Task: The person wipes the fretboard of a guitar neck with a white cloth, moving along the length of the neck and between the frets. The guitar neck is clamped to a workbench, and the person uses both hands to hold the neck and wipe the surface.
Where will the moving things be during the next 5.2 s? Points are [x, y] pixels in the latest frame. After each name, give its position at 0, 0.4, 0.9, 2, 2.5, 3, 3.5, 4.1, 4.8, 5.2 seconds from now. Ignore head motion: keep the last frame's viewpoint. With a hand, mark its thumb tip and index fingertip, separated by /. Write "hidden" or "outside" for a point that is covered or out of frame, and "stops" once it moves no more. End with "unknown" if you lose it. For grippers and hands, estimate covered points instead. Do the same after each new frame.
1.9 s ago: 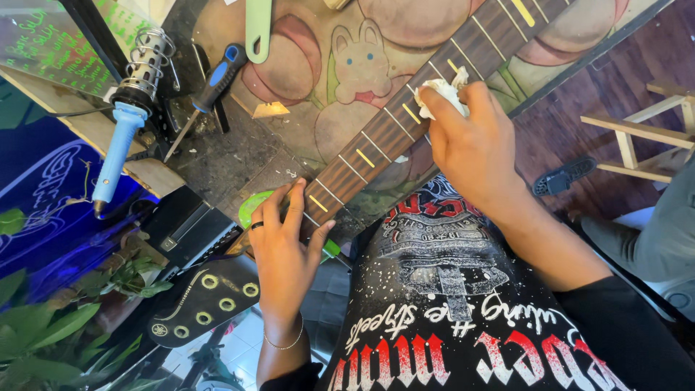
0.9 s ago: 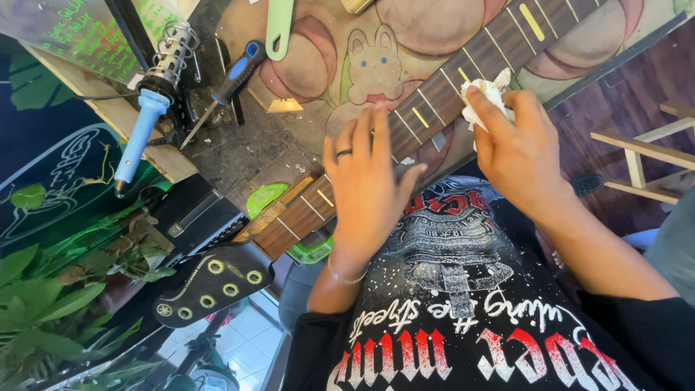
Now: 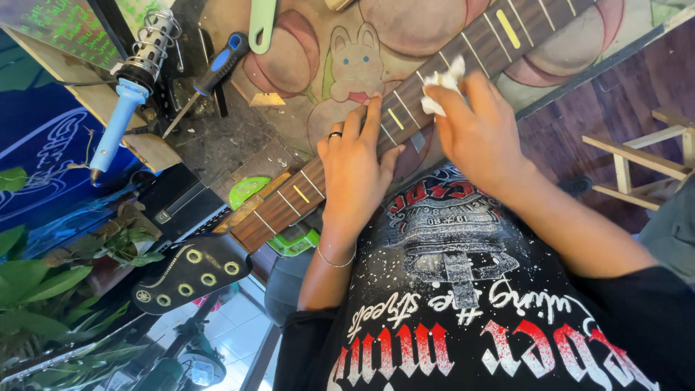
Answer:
crumpled white cloth: [443, 87] [440, 88] [438, 73] [440, 69] [453, 85] [450, 105] [448, 98] [425, 67] [457, 109] [480, 96]
right hand: [439, 102]/[431, 91] [435, 105]/[429, 91] [435, 89]/[427, 76] [438, 84]/[439, 57] [448, 94]/[447, 73] [451, 108]/[451, 85] [457, 97]/[452, 78] [439, 70]/[435, 51] [463, 110]/[462, 92] [490, 93]/[493, 74]

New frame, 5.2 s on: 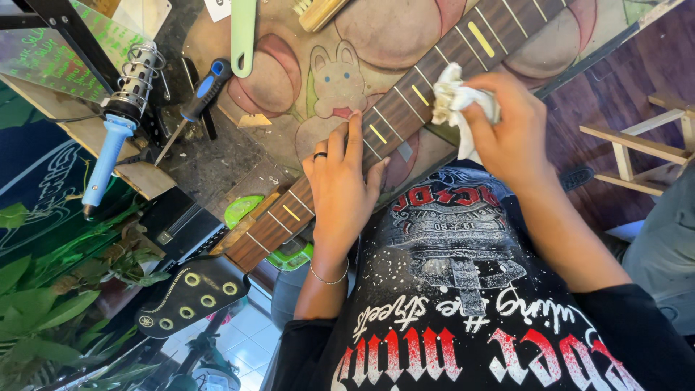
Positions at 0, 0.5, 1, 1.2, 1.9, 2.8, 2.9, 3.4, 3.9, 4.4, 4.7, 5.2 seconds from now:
crumpled white cloth: [459, 104] [431, 78] [430, 79] [435, 87] [443, 93] [452, 84] [430, 57] [434, 61] [452, 99] [496, 107] [468, 66] [444, 45]
right hand: [468, 101]/[470, 82] [433, 86]/[435, 65] [432, 84]/[434, 66] [436, 92]/[438, 74] [440, 99]/[448, 86] [446, 89]/[456, 74] [430, 68]/[438, 54] [431, 71]/[445, 61] [447, 100]/[452, 84] [487, 109]/[497, 94] [471, 65]/[473, 46] [448, 57]/[458, 41]

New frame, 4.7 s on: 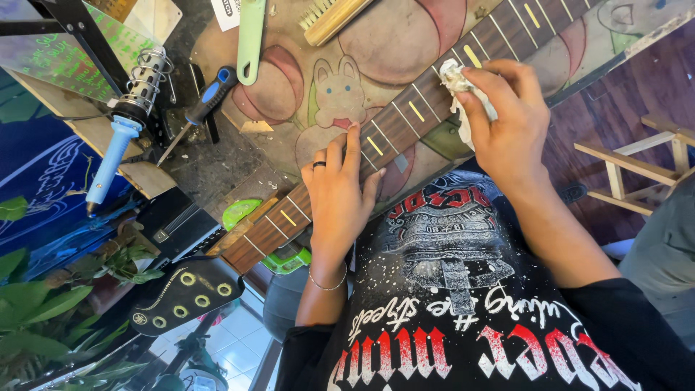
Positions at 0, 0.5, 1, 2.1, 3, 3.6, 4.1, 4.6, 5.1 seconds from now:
crumpled white cloth: [463, 89] [441, 67] [440, 70] [434, 38] [520, 96] [487, 43] [436, 6] stops
right hand: [465, 88]/[468, 70] [444, 79]/[454, 64] [441, 81]/[451, 65] [442, 62]/[449, 41] [518, 105]/[526, 86] [475, 65]/[487, 28] [445, 31]/[445, 9] [439, 27]/[440, 5] [445, 32]/[443, 9]

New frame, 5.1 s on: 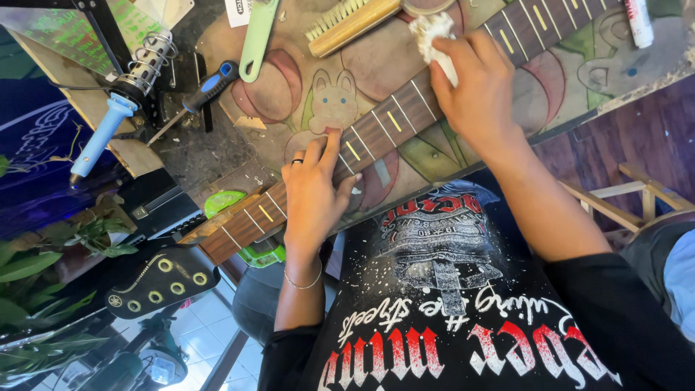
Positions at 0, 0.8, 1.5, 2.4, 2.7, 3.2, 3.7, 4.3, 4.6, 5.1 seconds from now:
crumpled white cloth: [435, 40] [481, 111] [477, 121] [498, 112] [469, 167] [510, 137] [504, 132] [473, 119] [465, 95] [465, 108]
left hand: [357, 179]/[337, 130] [359, 180]/[340, 128] [360, 176]/[340, 128] [436, 177]/[415, 119] [455, 175]/[453, 130] [442, 154]/[424, 122] [415, 168]/[411, 109] [412, 167]/[410, 104] [410, 167]/[410, 103] [416, 165]/[409, 105]
right hand: [438, 66]/[439, 46] [484, 122]/[485, 111] [481, 132]/[480, 117] [507, 118]/[538, 92] [454, 185]/[486, 170] [493, 138]/[512, 124] [498, 132]/[502, 118] [486, 128]/[480, 106] [474, 107]/[475, 89] [486, 119]/[473, 92]

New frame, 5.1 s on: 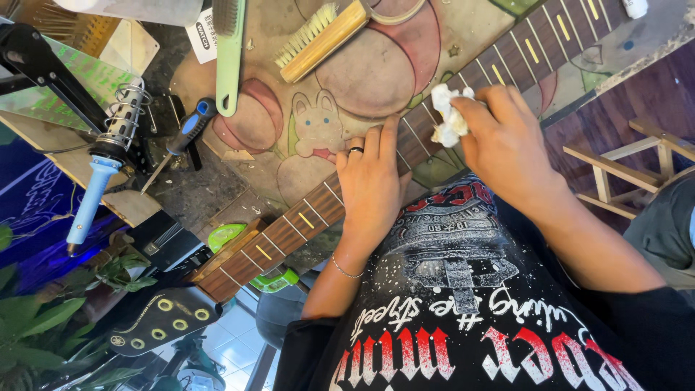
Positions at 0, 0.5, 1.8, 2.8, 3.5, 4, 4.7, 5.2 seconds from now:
crumpled white cloth: [450, 114] [459, 119] [455, 109] [433, 95] [454, 113] [480, 161] [458, 71] [455, 63]
right hand: [474, 122]/[455, 97] [481, 137]/[463, 105] [462, 127]/[462, 84] [456, 104]/[443, 78] [463, 121]/[450, 94] [481, 153]/[482, 138] [482, 89]/[471, 58] [475, 81]/[471, 52]

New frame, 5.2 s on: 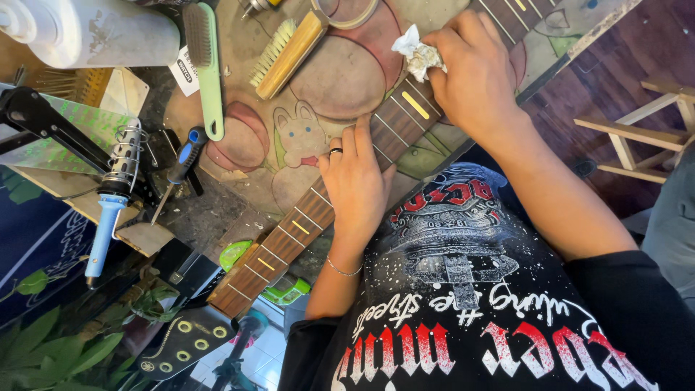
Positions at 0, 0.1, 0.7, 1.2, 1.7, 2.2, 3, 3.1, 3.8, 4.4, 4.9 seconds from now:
crumpled white cloth: [418, 54] [438, 72] [462, 83] [440, 55] [489, 98] [470, 97] [431, 71] [460, 101] [448, 91] [433, 64] [495, 101]
right hand: [441, 69]/[430, 42] [464, 87]/[446, 58] [473, 95]/[471, 72] [457, 74]/[451, 52] [467, 96]/[480, 79] [471, 88]/[454, 61] [457, 79]/[434, 54] [479, 106]/[457, 80] [466, 100]/[447, 74] [454, 82]/[441, 48] [506, 108]/[485, 83]

